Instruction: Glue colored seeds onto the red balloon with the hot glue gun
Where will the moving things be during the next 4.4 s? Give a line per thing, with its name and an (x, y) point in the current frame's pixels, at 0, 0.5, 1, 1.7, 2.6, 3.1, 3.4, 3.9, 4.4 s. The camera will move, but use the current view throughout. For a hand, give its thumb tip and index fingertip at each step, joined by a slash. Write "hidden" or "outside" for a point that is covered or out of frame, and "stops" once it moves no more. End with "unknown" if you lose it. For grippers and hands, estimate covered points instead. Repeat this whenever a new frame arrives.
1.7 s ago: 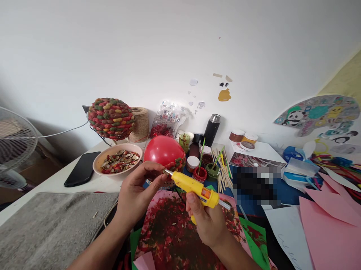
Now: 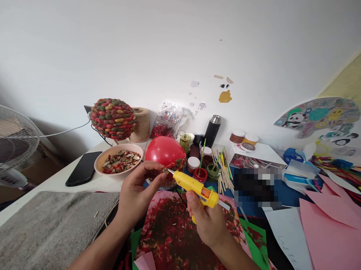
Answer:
yellow hot glue gun: (196, 187) (195, 187) (195, 186) (193, 187) (206, 181) (208, 181) (214, 174) (201, 185) (198, 187)
green painted seed shell: (165, 171) (165, 171) (165, 171) (161, 168) (184, 198) (186, 218) (183, 213) (162, 167) (165, 170)
left hand: (165, 173)/(163, 169) (164, 173)/(162, 169) (167, 173)/(163, 170) (162, 170)/(157, 166) (182, 199)/(183, 197) (187, 220)/(190, 221) (182, 216)/(184, 212) (162, 169)/(157, 166) (165, 173)/(162, 170)
right hand: (189, 190)/(191, 211) (188, 189)/(190, 211) (191, 188)/(181, 204) (190, 189)/(177, 203) (205, 182)/(183, 183) (206, 182)/(187, 182) (212, 173)/(192, 175) (198, 191)/(183, 201) (193, 189)/(188, 210)

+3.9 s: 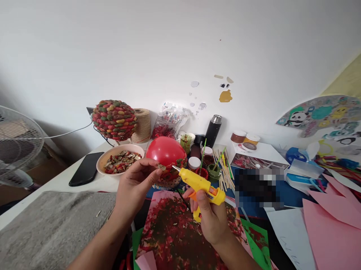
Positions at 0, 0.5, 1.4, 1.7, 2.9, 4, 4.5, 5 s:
yellow hot glue gun: (201, 185) (198, 187) (196, 188) stops
left hand: (163, 169)/(157, 166) (165, 173)/(162, 170) (166, 174)/(164, 171) (166, 174)/(164, 171) (165, 173)/(165, 172) (163, 172)/(161, 170) stops
right hand: (197, 190)/(184, 201) (193, 189)/(188, 209) (189, 189)/(191, 211) (188, 191)/(191, 213) (187, 190)/(189, 210) stops

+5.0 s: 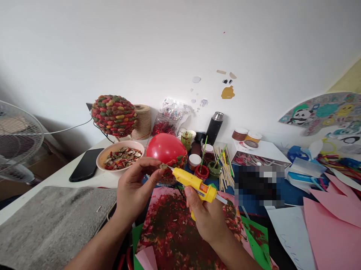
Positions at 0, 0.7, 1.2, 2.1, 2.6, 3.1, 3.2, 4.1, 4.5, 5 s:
yellow hot glue gun: (194, 184) (214, 174) (228, 172) (216, 168) (208, 171) (206, 173) (205, 173) (205, 173) (204, 174) (202, 174)
green painted seed shell: (163, 166) (160, 163) (180, 166) (156, 163) (151, 168) (160, 157) (163, 154) (145, 158) (150, 161) (153, 159)
left hand: (161, 169)/(159, 165) (160, 165)/(155, 160) (179, 169)/(175, 165) (157, 166)/(153, 161) (153, 168)/(149, 165) (163, 157)/(159, 156) (165, 154)/(162, 152) (142, 158)/(140, 157) (145, 168)/(148, 164) (148, 164)/(152, 163)
right hand: (186, 185)/(190, 206) (214, 175)/(199, 195) (233, 172)/(202, 185) (218, 168)/(196, 179) (207, 174)/(190, 184) (208, 175)/(188, 186) (206, 176)/(187, 187) (206, 177)/(188, 188) (204, 177)/(187, 188) (202, 178)/(185, 189)

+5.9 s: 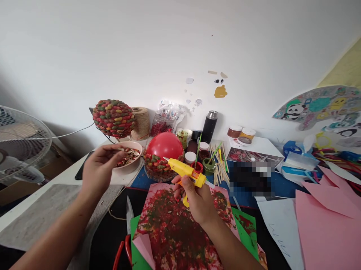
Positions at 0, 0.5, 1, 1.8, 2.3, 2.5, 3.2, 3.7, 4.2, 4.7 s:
yellow hot glue gun: (187, 171) (196, 167) (195, 167) (188, 169) (186, 170) (186, 170) (192, 167) (192, 168) (193, 167) (201, 165)
green painted seed shell: (148, 156) (155, 158) hidden hidden hidden hidden hidden hidden hidden hidden
left hand: (125, 150)/(120, 149) (152, 159)/(154, 157) (162, 158)/(164, 158) (162, 159)/(161, 162) (162, 157)/(159, 161) (162, 156)/(160, 159) (161, 165)/(153, 143) (159, 162)/(158, 141) (155, 162)/(157, 143) (147, 155)/(148, 146)
right hand: (183, 174)/(173, 185) (193, 168)/(180, 180) (192, 169)/(178, 179) (185, 173)/(174, 184) (182, 175)/(173, 184) (182, 175)/(173, 184) (189, 171)/(177, 179) (188, 171)/(177, 180) (189, 171)/(177, 180) (198, 165)/(186, 174)

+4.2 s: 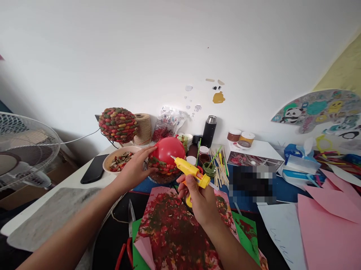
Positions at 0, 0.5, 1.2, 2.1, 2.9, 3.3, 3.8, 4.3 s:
yellow hot glue gun: (191, 170) (199, 167) (190, 175) (193, 171) (189, 175) (187, 175) (193, 169) (194, 155)
olive seed shell with pale inside: hidden hidden hidden (174, 179) (177, 182) (177, 184) (182, 196) (179, 188)
left hand: (156, 166)/(158, 147) (148, 159)/(149, 151) (130, 155)/(135, 156) (174, 180)/(173, 182) (174, 175)/(179, 182) (175, 180)/(181, 183) (180, 196)/(182, 199) (178, 187)/(180, 191)
right hand: (187, 173)/(177, 183) (195, 168)/(185, 177) (183, 177)/(178, 188) (185, 171)/(181, 183) (177, 176)/(179, 182) (177, 176)/(178, 180) (190, 167)/(182, 181) (192, 153)/(182, 166)

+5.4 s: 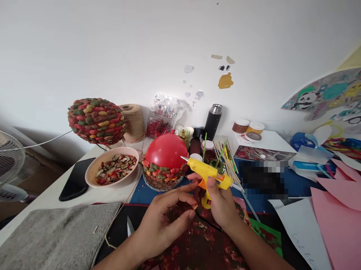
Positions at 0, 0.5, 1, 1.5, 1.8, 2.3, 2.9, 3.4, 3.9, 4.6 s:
yellow hot glue gun: (208, 173) (217, 165) (210, 176) (203, 185) (200, 192) (200, 191) (199, 192) (199, 192) (199, 191) (199, 188)
olive seed shell with pale inside: (195, 208) (210, 234) (163, 176) (165, 173) (166, 174) (167, 175) (168, 175) (168, 175) stops
left hand: (195, 210)/(199, 209) (209, 242)/(213, 239) (164, 179)/(162, 172) (166, 177)/(163, 171) (168, 178)/(165, 171) (168, 179)/(165, 172) (169, 179)/(167, 173) (169, 179)/(167, 173) (168, 179)/(166, 172) (165, 177)/(164, 171)
right hand: (208, 175)/(188, 179) (220, 164)/(198, 172) (210, 180)/(192, 191) (200, 191)/(191, 206) (198, 202)/(191, 214) (194, 199)/(189, 213) (191, 198)/(191, 218) (188, 200)/(192, 219) (191, 196)/(188, 213) (190, 192)/(190, 209)

